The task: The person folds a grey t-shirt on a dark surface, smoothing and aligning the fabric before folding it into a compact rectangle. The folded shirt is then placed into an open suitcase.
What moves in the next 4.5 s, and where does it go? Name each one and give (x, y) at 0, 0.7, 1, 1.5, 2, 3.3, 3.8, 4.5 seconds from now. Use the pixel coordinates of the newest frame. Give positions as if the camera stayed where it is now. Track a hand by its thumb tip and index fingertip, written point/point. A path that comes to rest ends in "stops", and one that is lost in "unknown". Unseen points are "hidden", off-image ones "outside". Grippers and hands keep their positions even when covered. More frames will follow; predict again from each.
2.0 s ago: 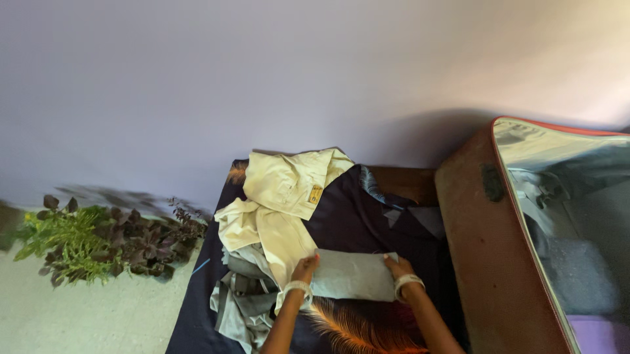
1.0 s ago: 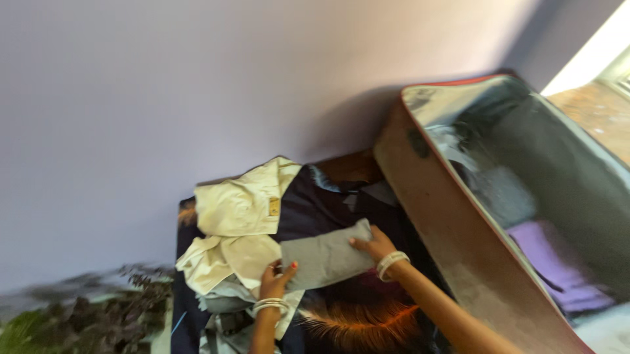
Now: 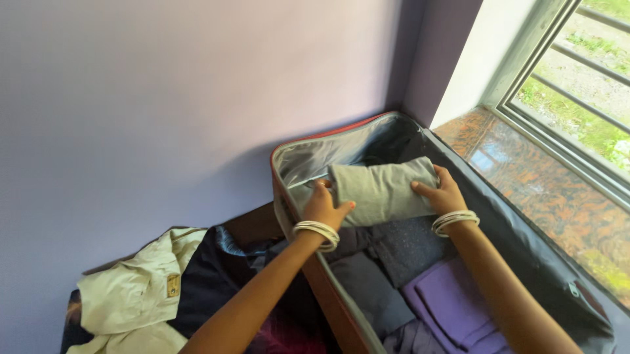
left hand: (353, 204)/(324, 184) (371, 215)/(361, 198) (368, 226)/(370, 203) (353, 199)/(349, 169) (209, 285)/(190, 246) outside outside outside
right hand: (414, 184)/(429, 167) (392, 189)/(396, 167) (376, 198)/(387, 183) (356, 184)/(355, 162) (205, 263)/(196, 229) outside outside/(185, 351) (248, 313)/(246, 301)

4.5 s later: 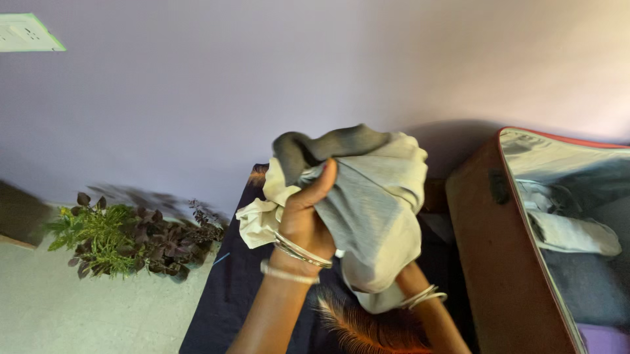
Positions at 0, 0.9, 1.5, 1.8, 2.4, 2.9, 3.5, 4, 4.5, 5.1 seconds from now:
grey polo shirt with dark collar: (366, 202) (358, 232) (362, 231) (362, 229) (361, 247) (364, 246) (364, 236) (363, 242) (360, 218) (370, 230)
left hand: (328, 165)/(347, 154) (262, 280)/(284, 282) (292, 278)/(301, 281) (290, 274)/(301, 275) (284, 278)/(288, 277) (269, 259)/(285, 272) (285, 272)/(274, 267) (299, 299)/(302, 291) (253, 253)/(251, 245) (251, 202)/(239, 188)
right hand: (381, 257)/(380, 247) (381, 269)/(383, 266) (342, 302)/(339, 270) (338, 278)/(336, 268) (334, 306)/(338, 294) (394, 283)/(398, 279) (408, 249)/(406, 240) (418, 272)/(415, 250) (463, 215)/(467, 212) (417, 164)/(421, 148)

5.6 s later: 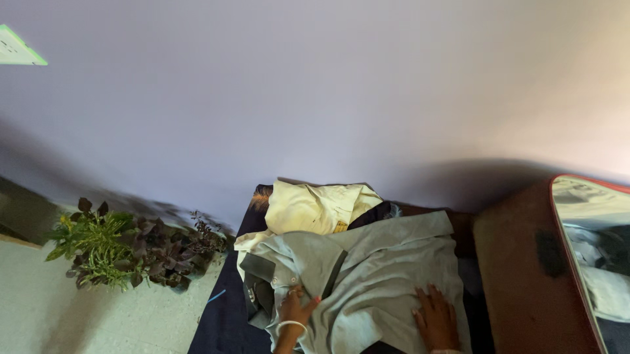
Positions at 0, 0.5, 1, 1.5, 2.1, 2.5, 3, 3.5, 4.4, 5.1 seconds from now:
grey polo shirt with dark collar: (364, 280) (362, 279) (357, 284) (362, 291) (361, 289) (367, 294) (369, 294) (369, 296) (367, 281) (371, 287)
left hand: (320, 298)/(299, 285) (311, 345)/(309, 343) (299, 346)/(289, 331) outside outside outside/(270, 346) (305, 339)/(301, 302) (273, 309)/(268, 308) (294, 309)/(301, 303) (290, 305)/(281, 295)
right hand: (414, 308)/(419, 285) (412, 336)/(410, 328) (448, 332)/(450, 330) outside/(455, 337) (455, 329)/(454, 310) (391, 335)/(391, 320) (316, 323)/(319, 318) (337, 318)/(341, 316) (336, 245)/(334, 229) (316, 351)/(314, 325)

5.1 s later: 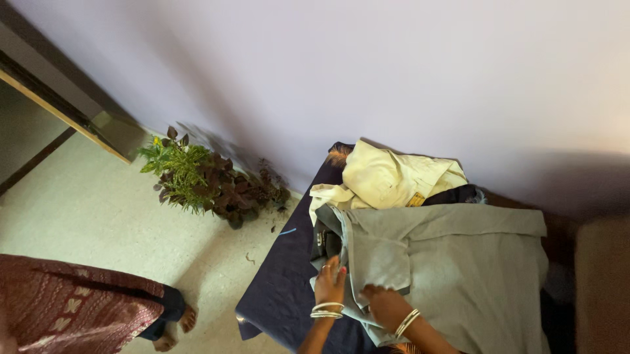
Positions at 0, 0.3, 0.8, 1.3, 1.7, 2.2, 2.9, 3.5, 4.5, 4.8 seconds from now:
left hand: (346, 268)/(337, 257) (365, 270)/(354, 242) (380, 304)/(370, 270) (384, 299)/(371, 271) (381, 258)/(364, 226) (375, 264)/(353, 227) (371, 263)/(350, 227) (366, 258)/(353, 222) (337, 311)/(337, 300) (343, 280)/(343, 276)
right hand: (363, 318)/(364, 293) (385, 276)/(389, 243) (401, 253)/(412, 225) (434, 282)/(438, 269) (391, 241)/(406, 222) (403, 247)/(418, 222) (493, 233)/(517, 218) (458, 300)/(468, 284) (516, 352)/(510, 341) (522, 331)/(520, 326)

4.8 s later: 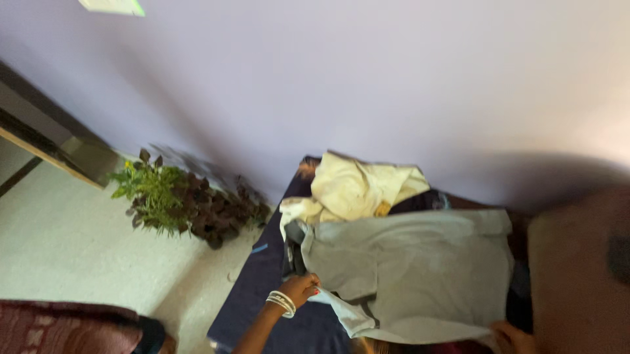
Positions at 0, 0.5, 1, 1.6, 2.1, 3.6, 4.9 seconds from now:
grey polo shirt with dark collar: (404, 275) (410, 256) (408, 245) (406, 245) (404, 246) (407, 245) (411, 242)
left hand: (318, 286)/(318, 282) (313, 247)/(315, 241) (318, 241)/(304, 225) (338, 262)/(327, 233) (339, 261)/(327, 233) (333, 271)/(326, 241) (299, 249)/(312, 253)
right hand: (488, 317)/(486, 312) (500, 246)/(500, 244) (420, 214)/(422, 202) (391, 252)/(398, 228) (465, 239)/(485, 225) (341, 251)/(346, 236) (318, 262)/(327, 237)

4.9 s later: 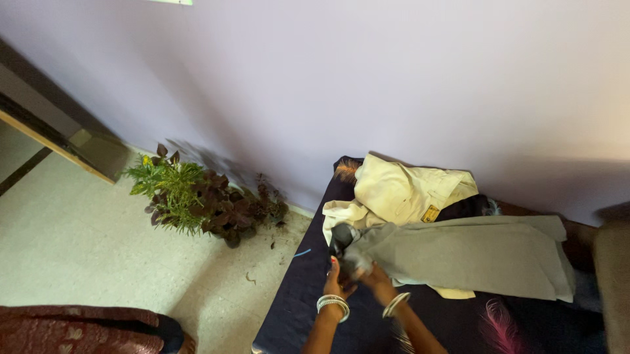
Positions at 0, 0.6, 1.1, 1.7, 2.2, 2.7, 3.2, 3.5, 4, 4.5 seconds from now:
grey polo shirt with dark collar: (453, 257) (448, 260) (462, 253) (474, 258) (467, 258) (466, 258) (459, 256) (460, 254) (469, 263) (484, 263)
left hand: (332, 260)/(342, 264) (342, 268)/(333, 263) (393, 266)/(385, 237) (384, 272)/(374, 245) (403, 285)/(367, 246) (400, 270)/(384, 240) (405, 302)/(397, 253) (393, 275)/(385, 252) (389, 265)/(364, 246) (449, 259)/(422, 235)
right hand: (355, 275)/(362, 249) (383, 246)/(382, 235) (423, 254)/(420, 245) (389, 265)/(389, 242) (381, 259)/(385, 233) (381, 261)/(386, 237) (386, 269)/(390, 247) (392, 268)/(393, 247) (396, 293)/(402, 255) (430, 285)/(434, 249)

